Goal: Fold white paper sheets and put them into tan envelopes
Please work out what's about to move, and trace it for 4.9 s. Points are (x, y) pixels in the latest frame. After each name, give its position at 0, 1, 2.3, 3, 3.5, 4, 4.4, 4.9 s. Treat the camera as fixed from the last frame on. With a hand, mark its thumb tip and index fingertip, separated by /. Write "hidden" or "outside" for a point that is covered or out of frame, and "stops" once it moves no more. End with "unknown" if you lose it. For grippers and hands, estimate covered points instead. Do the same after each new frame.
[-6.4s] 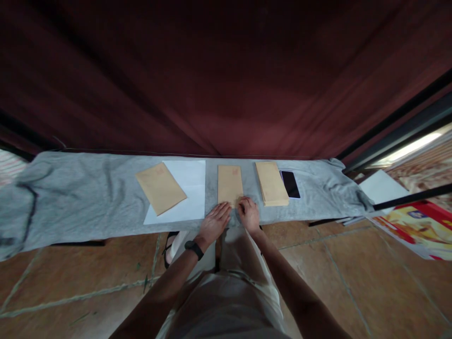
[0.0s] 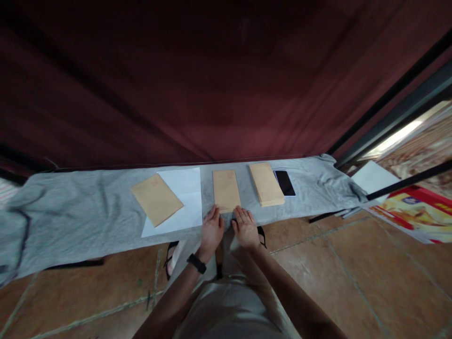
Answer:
left hand: (221, 219)/(222, 208) (225, 213)/(225, 205) (230, 230)/(229, 218) (231, 230)/(231, 214) (230, 230)/(232, 215) (229, 230)/(231, 216) (226, 231)/(225, 216) (221, 229)/(226, 217)
right hand: (234, 222)/(234, 210) (231, 211)/(231, 215) (225, 218)/(218, 209) (220, 182)/(217, 178) (221, 189)/(215, 185) (230, 221)/(225, 210) (235, 227)/(232, 214) (226, 228)/(225, 215)

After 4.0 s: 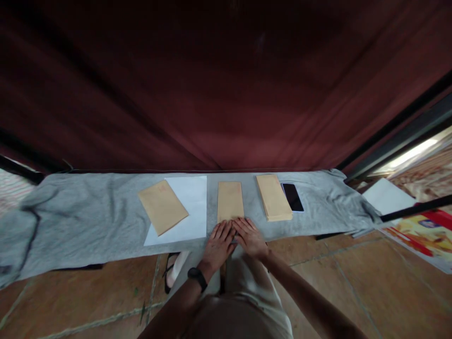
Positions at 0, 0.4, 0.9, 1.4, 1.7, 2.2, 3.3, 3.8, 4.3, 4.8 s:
tan paper envelope: (230, 202) (230, 202) (230, 202) (230, 202) (230, 202) (230, 202) (231, 203) (231, 201) (235, 189) (232, 202)
left hand: (234, 244)/(237, 229) (231, 245)/(231, 228) (225, 243)/(231, 229) (229, 244)/(226, 230) (237, 243)/(237, 227) (232, 245)/(228, 227) (233, 237)/(230, 227) (232, 227)/(235, 221) (221, 207)/(221, 207) (223, 219)/(219, 221)
right hand: (236, 235)/(231, 222) (241, 241)/(238, 228) (231, 242)/(231, 227) (240, 241)/(240, 227) (243, 240)/(243, 228) (239, 242)/(238, 227) (246, 232)/(245, 222) (248, 220)/(246, 217) (242, 220)/(237, 219) (237, 222)/(240, 226)

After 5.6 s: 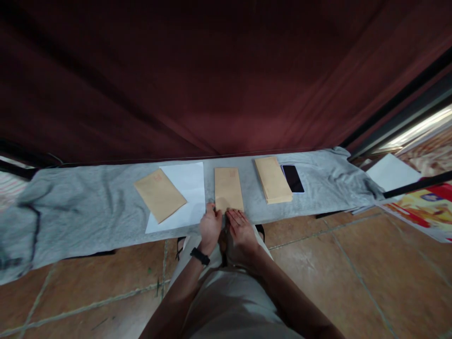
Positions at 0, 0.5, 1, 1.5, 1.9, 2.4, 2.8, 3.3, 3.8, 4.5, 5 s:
tan paper envelope: (228, 189) (228, 189) (228, 189) (228, 189) (228, 189) (228, 189) (228, 189) (228, 190) (227, 188) (231, 181) (228, 195)
left hand: (218, 212)/(214, 208) (231, 227)/(231, 214) (233, 228)/(230, 213) (227, 228)/(228, 215) (227, 227)/(223, 213) (235, 228)/(236, 213) (230, 227)/(224, 214) (220, 212)/(218, 205) (221, 209)/(218, 212) (223, 199)/(225, 203) (235, 214)/(232, 217)
right hand: (230, 227)/(224, 214) (232, 226)/(227, 214) (239, 223)/(236, 211) (231, 226)/(229, 213) (235, 224)/(233, 211) (240, 223)/(237, 212) (239, 225)/(237, 212) (239, 224)/(237, 211) (240, 223)/(237, 211) (244, 205)/(238, 201) (239, 209)/(239, 216)

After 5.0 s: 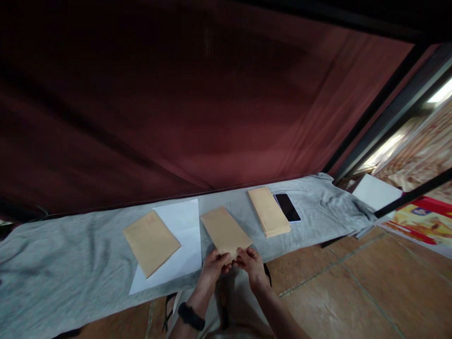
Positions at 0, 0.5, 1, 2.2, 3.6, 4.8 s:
tan paper envelope: (226, 233) (229, 229) (228, 227) (228, 226) (229, 220) (231, 227)
left hand: (235, 254)/(232, 258) (226, 248)/(220, 247) (220, 254)/(221, 246) (233, 275)/(228, 257) (234, 241)/(230, 242) (230, 263)/(232, 260)
right hand: (238, 248)/(240, 256) (244, 243)/(246, 252) (242, 243)/(245, 250) (249, 264)/(244, 250) (239, 243)/(238, 245) (239, 268)/(232, 253)

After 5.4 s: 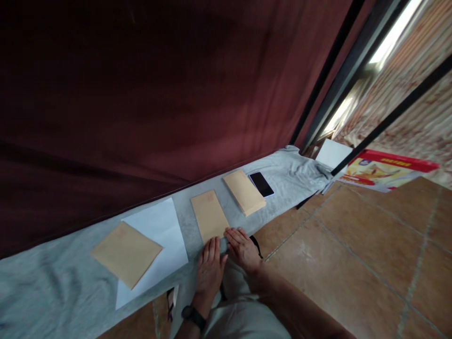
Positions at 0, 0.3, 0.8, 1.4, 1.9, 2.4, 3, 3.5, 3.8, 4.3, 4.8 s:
tan paper envelope: (210, 217) (210, 217) (210, 217) (210, 216) (210, 217) (209, 216) (223, 206) (212, 216) stops
left hand: (224, 255)/(220, 240) (222, 253)/(221, 238) (218, 252)/(222, 238) (211, 251)/(211, 243) (212, 253)/(214, 243) (208, 238)/(197, 231) (209, 230)/(202, 226) (216, 236)/(214, 234) (212, 237)/(205, 232) (213, 237)/(206, 233) (221, 249)/(221, 238)
right hand: (229, 247)/(222, 235) (229, 246)/(224, 234) (228, 244)/(223, 232) (226, 248)/(221, 236) (226, 248)/(221, 236) (225, 246)/(221, 235) (227, 221)/(226, 233) (229, 225)/(231, 229) (228, 224)/(231, 231) (229, 243)/(222, 236) (231, 247)/(221, 236)

